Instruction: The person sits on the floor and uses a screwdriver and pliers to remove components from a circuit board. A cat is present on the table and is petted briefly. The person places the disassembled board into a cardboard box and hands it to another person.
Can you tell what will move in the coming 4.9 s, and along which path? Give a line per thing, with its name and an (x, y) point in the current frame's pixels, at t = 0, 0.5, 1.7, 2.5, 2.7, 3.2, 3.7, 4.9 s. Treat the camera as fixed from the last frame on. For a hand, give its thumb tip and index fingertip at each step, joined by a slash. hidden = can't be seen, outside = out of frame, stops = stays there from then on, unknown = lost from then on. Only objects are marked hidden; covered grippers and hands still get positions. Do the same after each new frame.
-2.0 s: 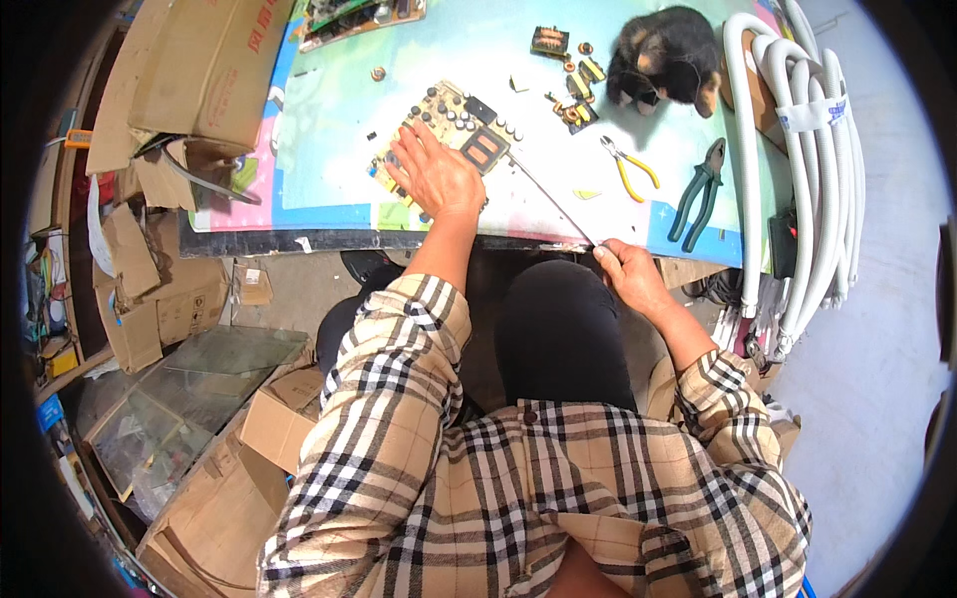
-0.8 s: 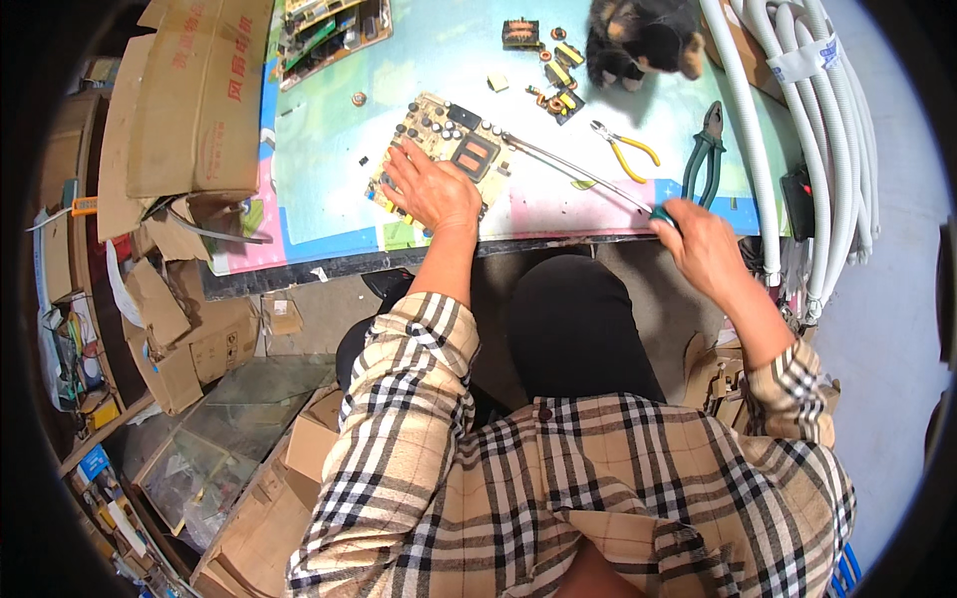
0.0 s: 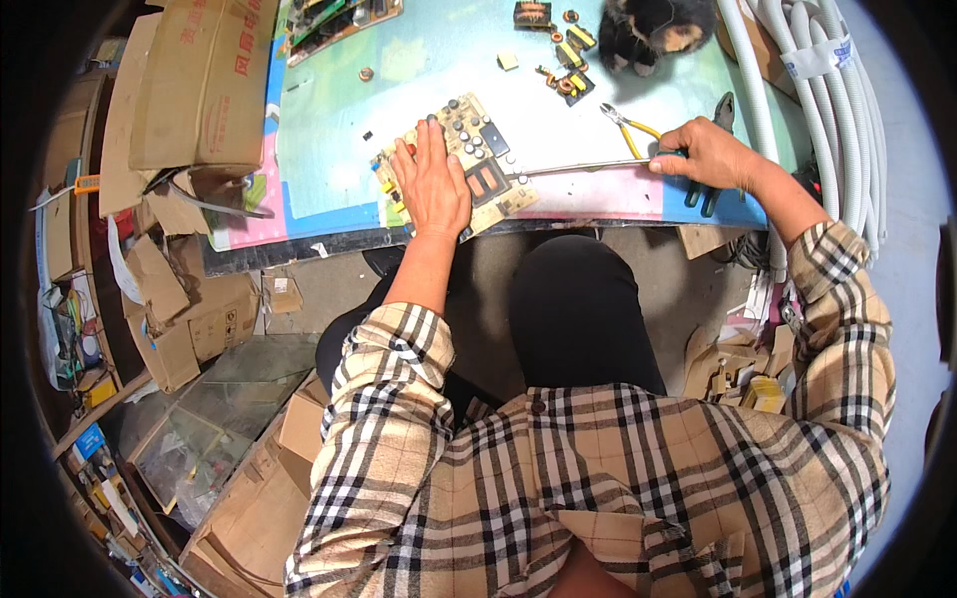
circuit board with green underside: (453, 167) (455, 174) (462, 169) (460, 172) (465, 171) (471, 172) (469, 167) (475, 164)
long green-handled screwdriver: (610, 164) (607, 163) (601, 140) (610, 169) (607, 164) (608, 137) (614, 155) (581, 172)
left hand: (452, 156)/(432, 121) (453, 166)/(435, 127) (457, 159)/(442, 118) (453, 170)/(438, 125) (456, 170)/(440, 126) (462, 167)/(447, 122) (461, 158)/(446, 118) (472, 159)/(454, 118)
right hand: (653, 167)/(677, 168) (649, 160)/(666, 154) (648, 131)/(670, 112) (650, 167)/(680, 172) (650, 163)/(673, 157) (643, 129)/(668, 109) (651, 156)/(686, 152) (639, 196)/(644, 184)

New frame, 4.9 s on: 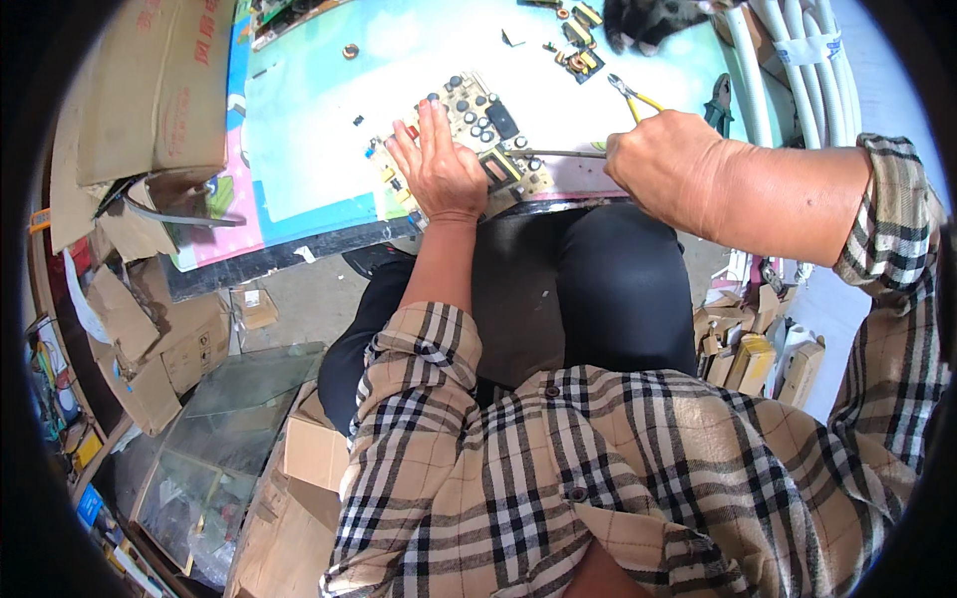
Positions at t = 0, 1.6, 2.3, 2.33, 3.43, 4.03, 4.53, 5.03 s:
circuit board with green underside: (459, 149) (434, 153) (398, 181) (398, 180) (352, 266) (365, 323) (357, 338) (353, 443)
long green-handled screwdriver: (583, 154) (750, 96) (634, 126) (634, 127) (543, 145) (491, 90) (494, 105) (494, 105)
left hand: (456, 144)/(435, 102) (456, 203)/(419, 159) (424, 237)/(386, 192) (423, 235)/(383, 192) (247, 298)/(270, 248) (274, 313)/(277, 288) (317, 399)/(314, 384) (349, 526)/(338, 514)
right hand: (643, 176)/(646, 164) (713, 158)/(686, 128) (689, 192)/(660, 177) (687, 191)/(659, 177) (609, 179)/(592, 157) (526, 127)/(525, 105) (564, 61)/(572, 46) unknown

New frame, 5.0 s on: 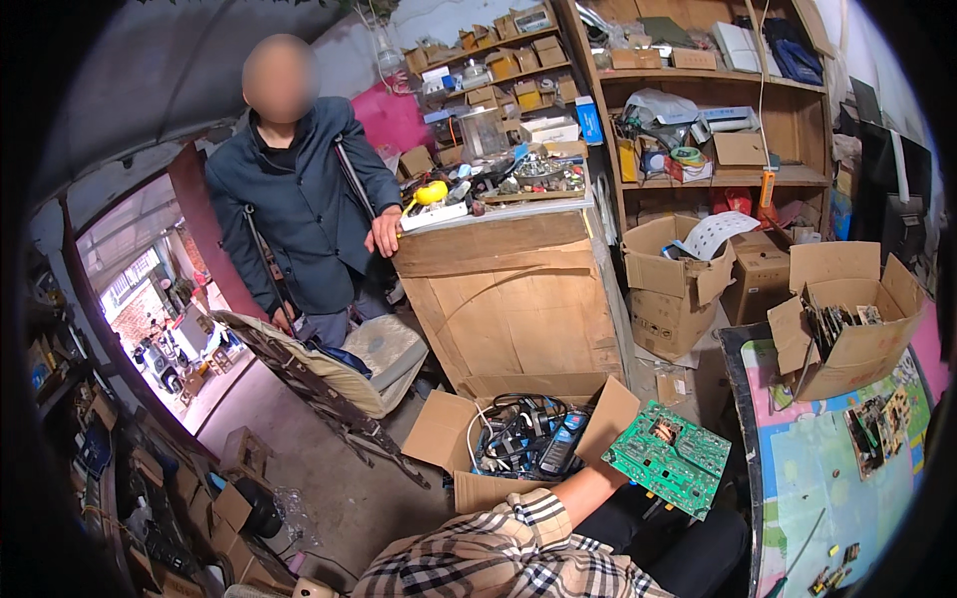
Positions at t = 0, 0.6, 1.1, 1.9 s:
circuit board with green underside: (668, 457) (644, 459) (614, 437) (527, 379)
left hand: (598, 417)/(607, 414) (564, 406)/(578, 401) (533, 380)/(552, 377) (470, 376)/(486, 381)

